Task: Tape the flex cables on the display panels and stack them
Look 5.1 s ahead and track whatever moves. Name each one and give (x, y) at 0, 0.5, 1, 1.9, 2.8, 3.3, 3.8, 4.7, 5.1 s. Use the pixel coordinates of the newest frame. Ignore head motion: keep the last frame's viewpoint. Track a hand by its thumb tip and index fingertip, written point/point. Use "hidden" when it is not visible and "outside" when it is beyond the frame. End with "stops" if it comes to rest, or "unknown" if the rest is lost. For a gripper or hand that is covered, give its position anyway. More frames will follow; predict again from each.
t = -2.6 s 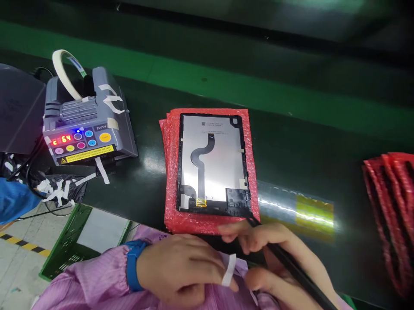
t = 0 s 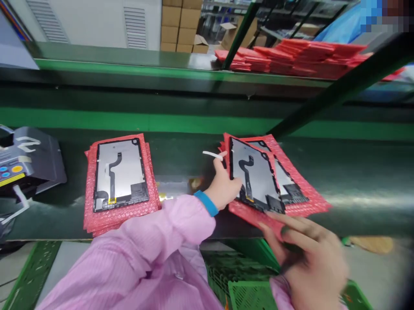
black tweezers: hidden (224, 199) (213, 192) (183, 194) (133, 203) (135, 205) (127, 187) (115, 162) (156, 154)
display panel on red bubble wrap: (254, 177) (114, 173) (120, 174) (117, 174) stops
white tape strip: (212, 155) (48, 175) (69, 180) (60, 198) (61, 220) (67, 223) (111, 231) (102, 172) (104, 172)
small yellow tape piece: hidden hidden hidden (160, 191) (110, 203) stops
left hand: (242, 181)/(225, 154) (95, 186)/(70, 169) (107, 190)/(90, 169) (95, 203)/(84, 183) (100, 216)/(81, 192) (101, 216)/(93, 198) (98, 240)/(110, 230) (108, 193)/(112, 185) (26, 201)/(58, 203)

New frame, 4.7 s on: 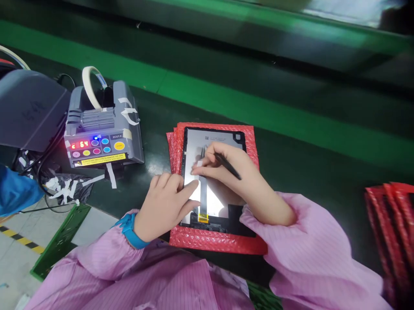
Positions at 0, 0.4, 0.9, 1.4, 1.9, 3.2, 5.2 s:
black tweezers: (223, 161) (325, 181) outside outside outside (338, 301) outside
display panel on red bubble wrap: outside outside outside outside (280, 192) (220, 184) (218, 186)
white tape strip: (111, 176) (111, 176) (329, 297) outside (257, 205) (156, 217) (237, 307)
small yellow tape piece: hidden hidden hidden hidden hidden (278, 251) (206, 226)
left hand: (200, 200)/(196, 184) (114, 185)/(136, 188) (299, 306)/outside outside (307, 262)/(266, 172) (187, 216)/(197, 201) (201, 305)/outside
right hand: (190, 164)/(214, 163) (267, 160)/(300, 172) outside outside outside (302, 263)/(305, 282) outside

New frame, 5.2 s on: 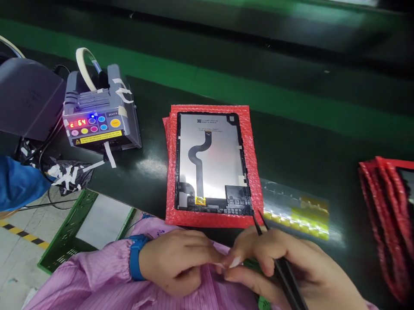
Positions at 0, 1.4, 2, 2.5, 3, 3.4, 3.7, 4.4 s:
black tweezers: (282, 267) (282, 144) outside outside outside (356, 227) (357, 225) (296, 232)
display panel on red bubble wrap: (404, 220) (404, 220) (404, 220) (398, 218) (207, 150) (198, 153) (203, 154) (216, 156)
white tape strip: (230, 263) (193, 151) (193, 151) (193, 151) hidden hidden hidden hidden
white tape strip: (110, 155) (106, 156) outside (407, 192) (183, 158) (157, 150) (159, 160) (163, 186)
small yellow tape piece: hidden hidden hidden hidden hidden hidden (318, 202) (235, 203)
left hand: (198, 269)/(236, 276) (104, 161)/(131, 168) outside/(344, 304) outside (219, 178)/(170, 136) (190, 167)/(165, 144) unknown
right hand: (232, 276)/(274, 286) (249, 133)/(272, 142) outside outside outside (335, 204)/(329, 210) (334, 201)/(329, 213) (275, 208)/(281, 231)

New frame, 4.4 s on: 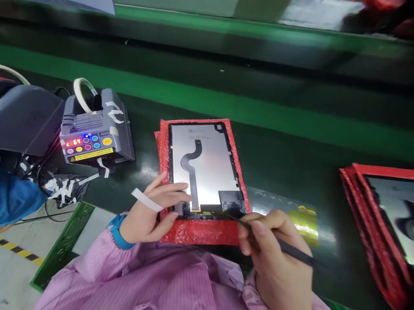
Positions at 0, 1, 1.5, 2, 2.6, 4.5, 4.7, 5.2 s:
black tweezers: (272, 240) (240, 229) (250, 231) (226, 191) (204, 152) outside outside (333, 248)
display panel on red bubble wrap: (395, 220) (395, 220) (395, 220) (395, 220) (395, 220) (260, 189) (205, 164) (203, 168)
white tape strip: (147, 201) (152, 202) (173, 226) (234, 250) (173, 159) (209, 181) hidden hidden
small yellow tape piece: (219, 214) (194, 206) (196, 207) (194, 207) (194, 207) (194, 207) hidden hidden
left hand: (173, 211)/(189, 200) (184, 218)/(190, 198) (185, 223)/(195, 224) (208, 303)/(231, 281) (185, 193)/(185, 177) (301, 271)/(267, 231) (215, 216)/(199, 196) (150, 177)/(144, 164)
right hand: (253, 217)/(260, 239) (211, 210)/(217, 224) (222, 212)/(232, 213) unknown

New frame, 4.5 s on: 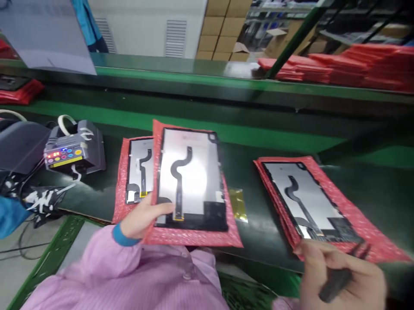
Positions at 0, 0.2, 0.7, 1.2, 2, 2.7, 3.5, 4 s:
black tweezers: (343, 276) (284, 247) (247, 216) (247, 219) (244, 216) (241, 217) (165, 217) (163, 215)
display panel on red bubble wrap: (191, 179) (151, 165) stops
white tape strip: (76, 173) (76, 173) (76, 173) (81, 171) (87, 176) (86, 177) (115, 186) (118, 186)
small yellow tape piece: hidden hidden hidden hidden hidden (214, 201) (135, 192) (137, 191)
left hand: (183, 209)/(180, 198) (144, 189)/(140, 182) (112, 176)/(111, 169) (87, 174)/(92, 179) (100, 184)/(101, 181) (99, 191)/(105, 182) (124, 201)/(135, 190) (125, 202)/(135, 191)
right hand: (295, 243)/(315, 265) (264, 228)/(267, 233) (231, 204)/(235, 208) (230, 205)/(234, 213) (229, 203)/(235, 214) (226, 202)/(235, 214) (153, 203)/(155, 211) (152, 203)/(154, 210)

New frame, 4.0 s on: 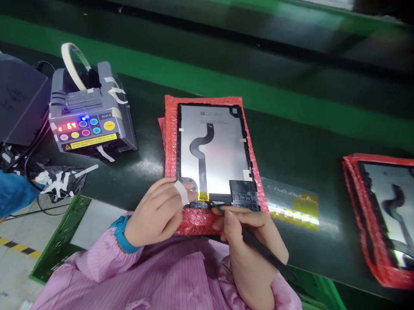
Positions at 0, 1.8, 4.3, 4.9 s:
black tweezers: (254, 241) (379, 257) outside outside
white tape strip: (182, 192) (301, 262) (193, 145) (193, 145)
white tape strip: (105, 154) (105, 154) hidden (396, 233)
left hand: (177, 205)/(202, 197) (230, 293)/(257, 302) (237, 297)/(275, 258) (401, 289)/outside
right hand: (222, 213)/(227, 225) (291, 260)/(356, 273) (410, 288)/outside outside

